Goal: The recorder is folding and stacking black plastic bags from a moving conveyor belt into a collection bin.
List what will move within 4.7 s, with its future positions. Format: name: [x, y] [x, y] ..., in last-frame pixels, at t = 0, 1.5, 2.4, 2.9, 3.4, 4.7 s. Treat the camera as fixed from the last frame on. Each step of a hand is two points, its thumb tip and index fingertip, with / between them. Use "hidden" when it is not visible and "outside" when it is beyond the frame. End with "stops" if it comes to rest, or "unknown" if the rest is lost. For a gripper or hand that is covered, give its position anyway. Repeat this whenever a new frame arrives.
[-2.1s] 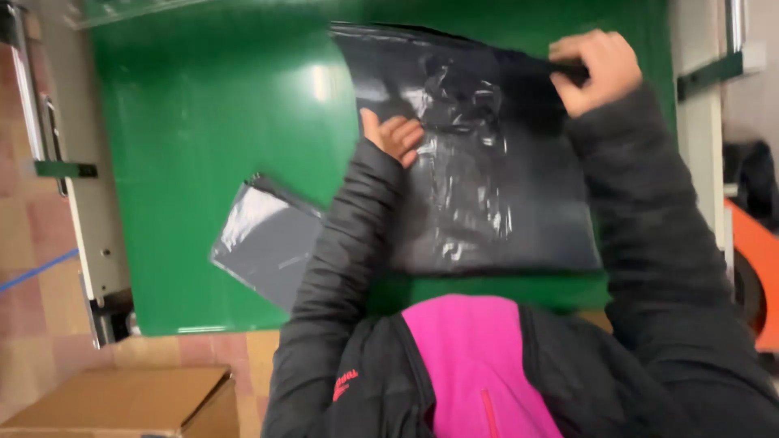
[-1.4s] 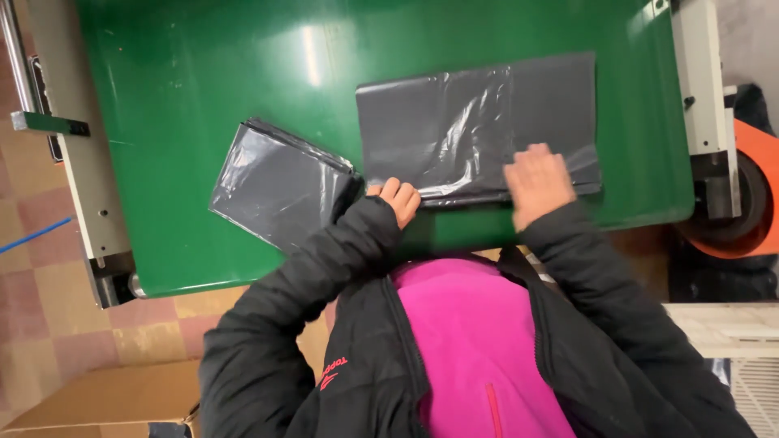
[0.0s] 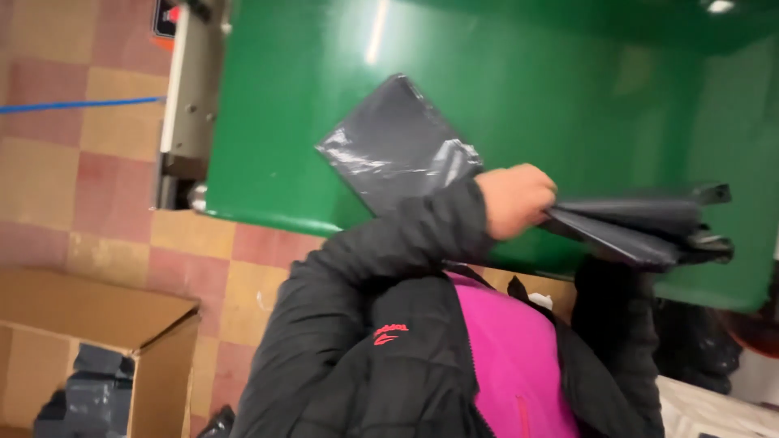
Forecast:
black plastic bag: [639, 229] [608, 359] [654, 398] hidden hidden hidden
black plastic bag: [399, 148] [622, 376] [662, 408] hidden hidden hidden
left hand: [538, 211]/[539, 199] [625, 344]/[659, 354] [504, 319]/[518, 309] [461, 315]/[464, 300] [419, 263]/[419, 262] [389, 258]/[399, 249]
right hand: [562, 246]/[572, 232] [625, 405]/[640, 391] outside [744, 415]/[760, 416] [606, 292]/[602, 286] [769, 326]/[739, 304]

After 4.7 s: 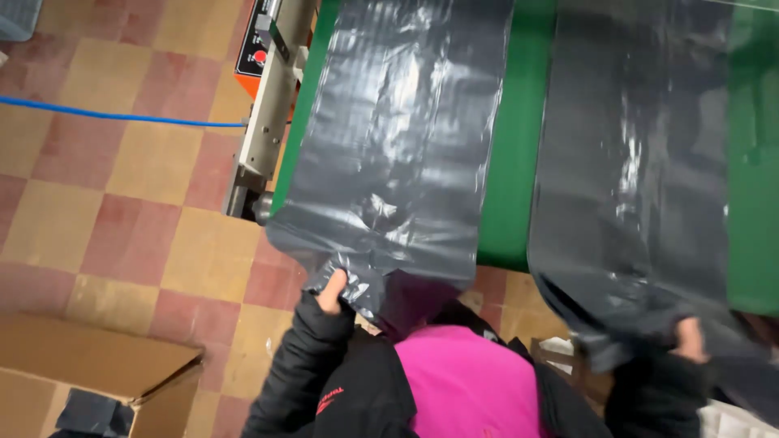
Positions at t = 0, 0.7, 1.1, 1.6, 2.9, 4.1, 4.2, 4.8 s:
black plastic bag: [396, 152] [401, 81] [378, 97] [393, 150] [385, 192] [365, 234] [357, 242] [236, 267]
black plastic bag: [633, 176] [619, 124] [619, 124] [619, 124] [619, 124] [619, 124] [527, 164] [485, 188]
left hand: [335, 251]/[348, 243] [342, 86]/[319, 71] [278, 177]/[270, 182] [277, 244]/[268, 232] [262, 151]/[275, 148] [306, 238]/[289, 241] [323, 250]/[302, 250] [394, 291]/[385, 275]
right hand: [707, 288]/[680, 271] [463, 162]/[477, 151] [462, 187]/[477, 169] [474, 259]/[489, 231] [435, 222]/[425, 216] [431, 261]/[420, 259] [498, 273]/[498, 264] [600, 265]/[624, 236]

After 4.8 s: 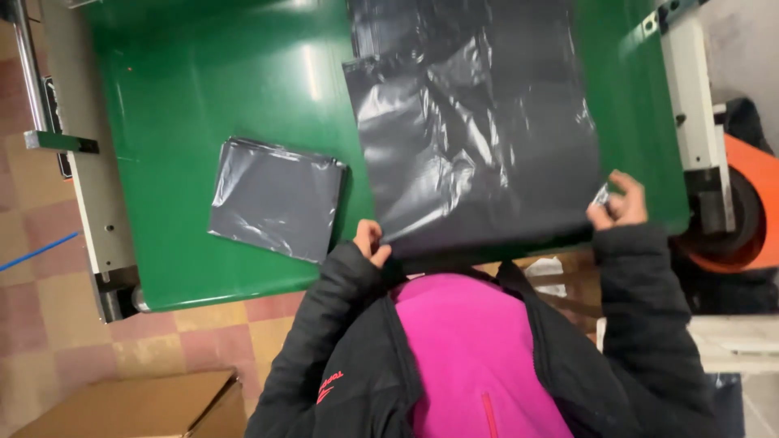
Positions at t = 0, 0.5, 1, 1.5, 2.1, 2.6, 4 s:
black plastic bag: [475, 134] [415, 131] [413, 90] [402, 103] [434, 104] [443, 100] [391, 83]
left hand: [387, 246]/[376, 231] [327, 123]/[309, 91] [308, 20]/[298, 5] [381, 68]/[368, 42] [304, 87]/[336, 90] [383, 188]/[381, 173] [310, 94]/[297, 85]
right hand: [593, 206]/[617, 174] [514, 90]/[511, 78] [499, 1]/outside outside [519, 142]/[511, 136] [520, 162]/[512, 145] [449, 134]/[468, 115]

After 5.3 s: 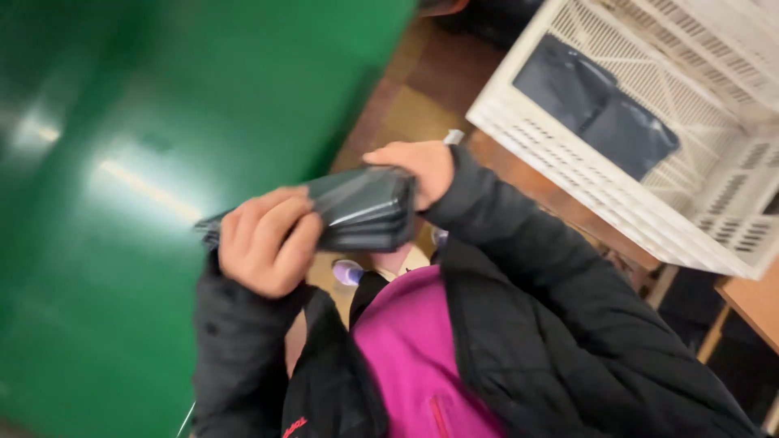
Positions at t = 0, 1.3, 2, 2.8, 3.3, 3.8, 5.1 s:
black plastic bag: [335, 226] [613, 80] hidden hidden hidden hidden hidden
black plastic bag: [338, 204] [606, 74] stops
black plastic bag: hidden hidden [120, 238] [174, 324] [137, 253] [155, 208] [208, 284]
black plastic bag: hidden hidden [220, 20] [281, 36] [234, 36] stops
left hand: [305, 226]/[313, 217] [343, 258]/[333, 257] [309, 293]/[311, 289] [246, 434]/[244, 393] [65, 297]/[39, 307] [220, 334]/[222, 344] [93, 388]/[109, 351]
right hand: [389, 193]/[374, 152] [478, 89]/[473, 91] [389, 100]/[388, 107] outside [230, 188]/[229, 161] [308, 161]/[293, 133] [225, 225]/[214, 236]

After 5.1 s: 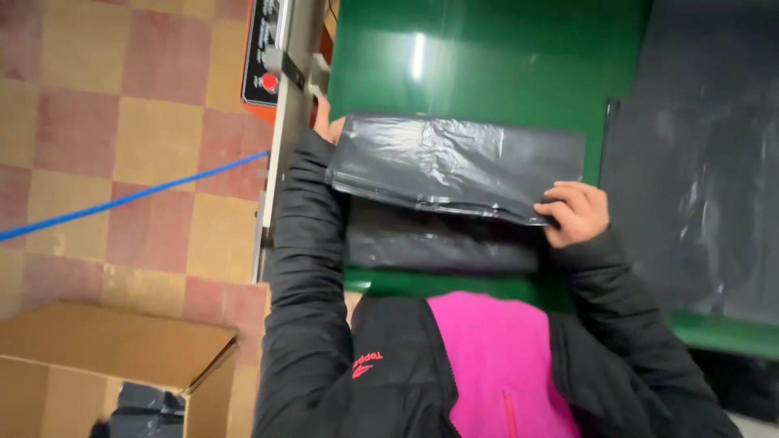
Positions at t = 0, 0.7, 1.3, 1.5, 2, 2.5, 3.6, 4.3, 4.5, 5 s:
black plastic bag: [453, 183] [459, 208] [463, 210] [439, 220] [361, 143] stops
black plastic bag: [700, 170] [700, 170] [700, 170] [700, 170] [569, 145] [566, 112] [556, 86] [593, 101] [595, 103] [613, 134]
left hand: [325, 98]/[352, 96] [377, 276]/[376, 270] [395, 207]/[386, 199] [384, 215]/[365, 213] [484, 266]/[453, 263] [473, 83]/[455, 35] [569, 69]/[568, 27] [432, 18]/[486, 21] [485, 63]/[477, 64] [565, 192]/[556, 186]
right hand: [549, 209]/[543, 207] [433, 295]/[421, 255] [502, 237]/[496, 237] [505, 243]/[490, 242] [697, 236]/[728, 232] [677, 231]/[691, 224] outside [703, 161]/[693, 142] [695, 171]/[685, 151] [574, 220]/[570, 201]

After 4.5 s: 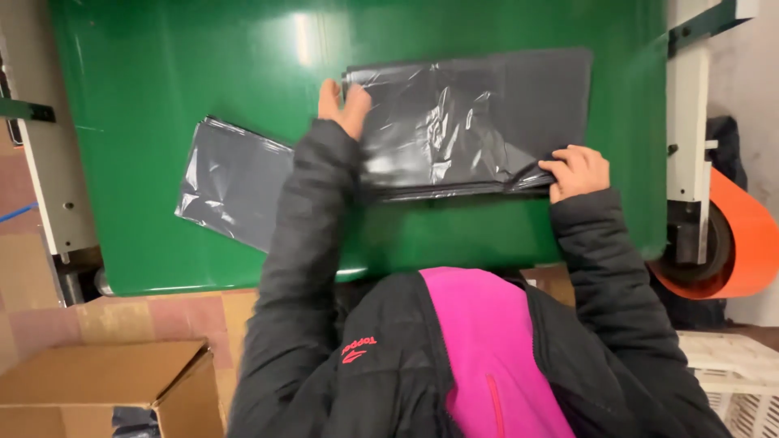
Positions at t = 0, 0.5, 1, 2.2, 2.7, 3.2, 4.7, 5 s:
black plastic bag: [237, 183] [237, 183] [237, 183] [354, 144] [473, 271] outside hidden hidden
black plastic bag: [469, 124] [491, 162] [504, 165] [335, 132] outside outside hidden hidden
left hand: [360, 95]/[356, 96] [458, 209]/[452, 203] [455, 135]/[438, 123] [318, 116]/[296, 92] [484, 257]/[511, 263] [545, 345]/[575, 340] [341, 250]/[340, 247] [334, 245]/[334, 243]
right hand: [557, 179]/[546, 162] [470, 234]/[462, 217] [545, 203]/[536, 195] [387, 158]/[428, 102] [510, 303]/[536, 265] outside [527, 257]/[517, 252] [526, 246]/[515, 245]

